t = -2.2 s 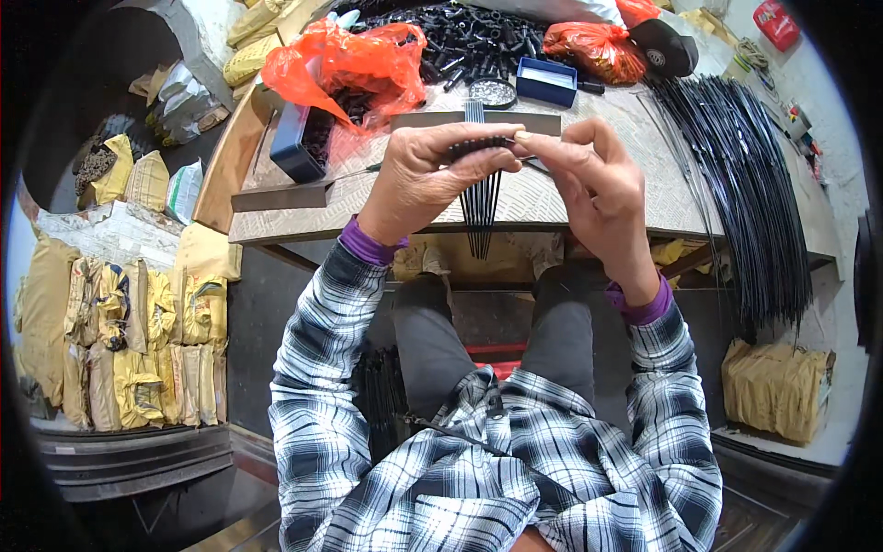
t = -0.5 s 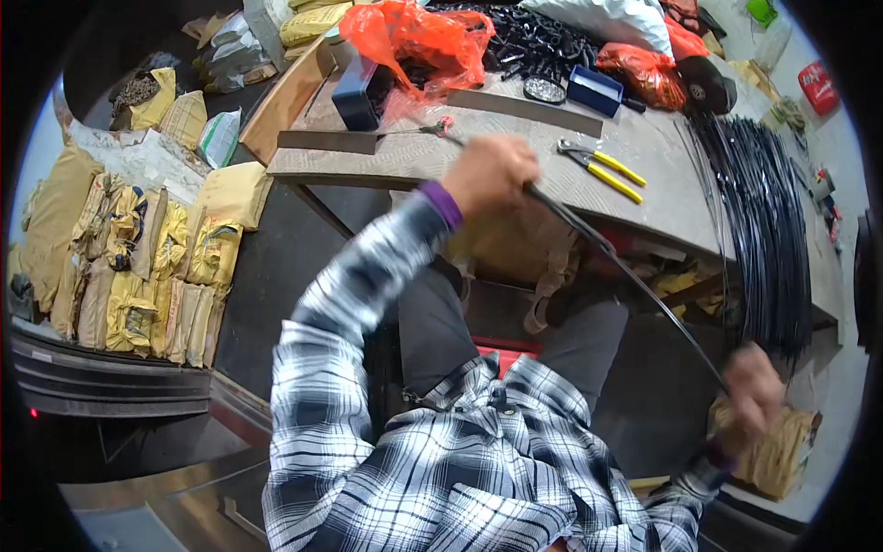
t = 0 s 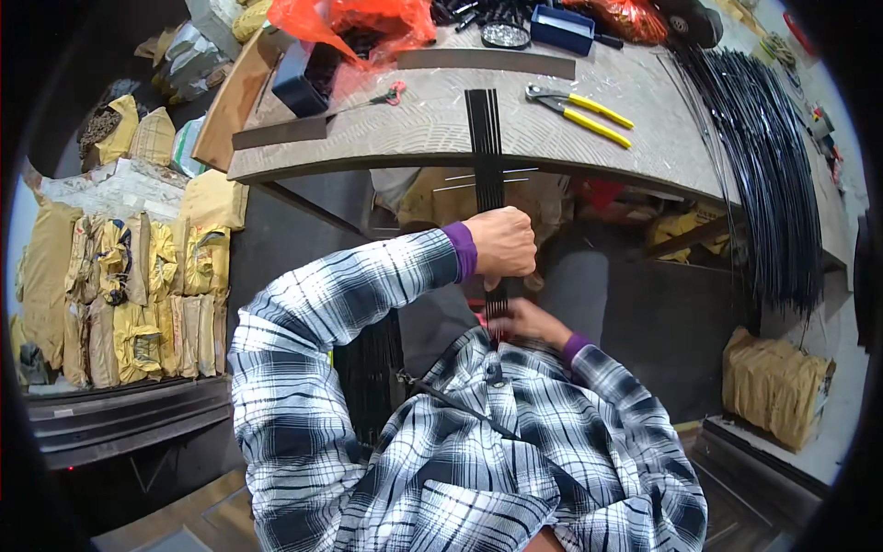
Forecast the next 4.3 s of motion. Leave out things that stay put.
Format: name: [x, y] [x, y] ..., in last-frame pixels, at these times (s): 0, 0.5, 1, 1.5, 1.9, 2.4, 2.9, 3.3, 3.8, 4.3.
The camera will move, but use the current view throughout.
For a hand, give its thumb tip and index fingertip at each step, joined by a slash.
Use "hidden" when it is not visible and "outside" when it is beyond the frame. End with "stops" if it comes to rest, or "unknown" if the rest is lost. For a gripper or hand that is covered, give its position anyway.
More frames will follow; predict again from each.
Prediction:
bundle of black umbrella ribs threaded with wires: [491, 221] [492, 268] [503, 281] [491, 291] [486, 291] [477, 298] [475, 304] [489, 308] [508, 313] [513, 318]
long black plastic umbrella runner: [608, 41] [608, 41] [608, 41] [621, 50] hidden hidden hidden [539, 139] [539, 164] [539, 171]
short black plastic umbrella notch piece: hidden hidden hidden hidden hidden hidden [433, 49] [503, 156] [509, 189] [514, 200]
left hand: [504, 267]/[494, 262] [491, 246]/[498, 233] [492, 225]/[512, 231] [489, 203]/[506, 217] [496, 200]/[511, 212] [487, 199]/[502, 213] [463, 199]/[494, 213] [469, 197]/[488, 207] [508, 235]/[506, 222] [522, 246]/[511, 222]
right hand: [498, 328]/[488, 322] [492, 314]/[498, 308] [566, 111]/[541, 98] [635, 49]/[631, 42] [398, 29]/[401, 24] [383, 52]/[382, 38] [439, 53]/[432, 46] [510, 146]/[505, 141] [507, 162]/[499, 165] [506, 179]/[507, 179]

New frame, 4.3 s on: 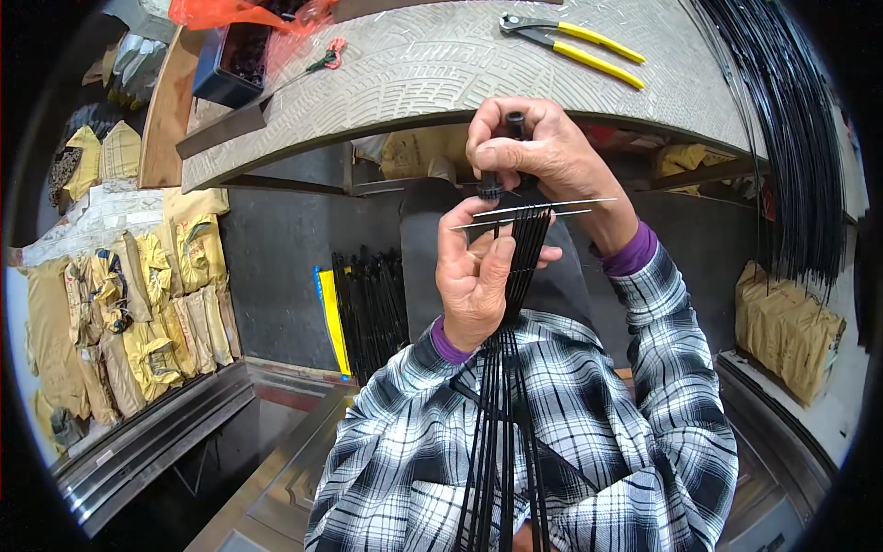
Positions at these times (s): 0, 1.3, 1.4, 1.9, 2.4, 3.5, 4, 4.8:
bundle of black umbrella ribs threaded with wires: [502, 328] [495, 329] [495, 326] [496, 327] [501, 328] [490, 330] [479, 336] [484, 337]
long black plastic umbrella runner: [520, 141] [563, 212] [558, 214] [533, 213] [529, 236] [539, 221] [456, 135] [450, 138]
short black plastic umbrella notch piece: [490, 182] [459, 182] [457, 182] [456, 185] [444, 191] [458, 184] [484, 182] hidden
left hand: [507, 238]/[491, 202] [475, 217]/[452, 188] [476, 219]/[452, 188] [475, 223]/[447, 191] [453, 228]/[436, 203] [461, 212]/[459, 182] [471, 207]/[473, 183] [469, 204]/[463, 171]
right hand: [474, 157]/[478, 152] [535, 181]/[532, 170] [532, 185]/[526, 175] [492, 226]/[494, 204] [472, 242]/[473, 236] [560, 172]/[530, 176] [458, 151]/[435, 109] [443, 154]/[444, 111]

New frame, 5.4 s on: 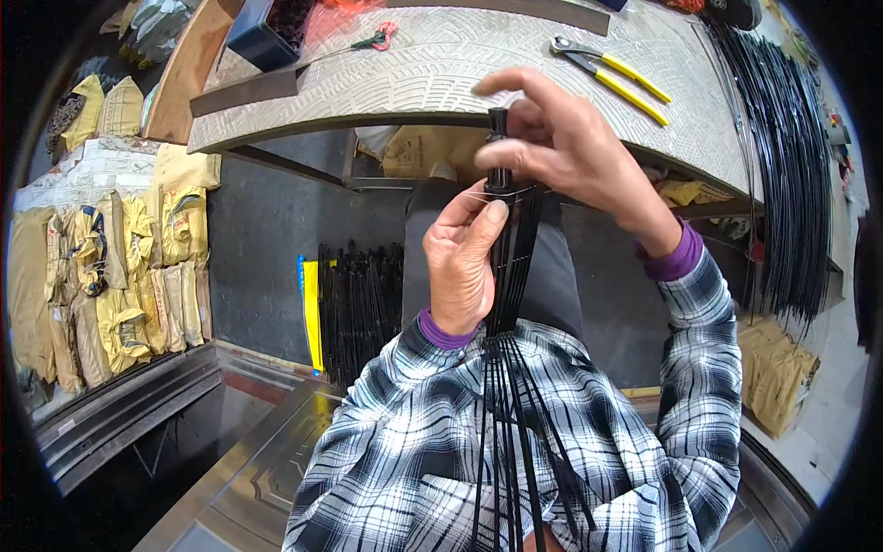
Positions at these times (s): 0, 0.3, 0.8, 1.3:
long black plastic umbrella runner: [498, 146] [488, 153] [463, 156] [428, 174]
left hand: [500, 208]/[496, 175] [492, 211]/[485, 178] [469, 218]/[469, 183] [432, 237]/[450, 201]
right hand: [489, 166]/[489, 114] [545, 140]/[546, 71] [493, 221]/[558, 114] [485, 239]/[474, 232]

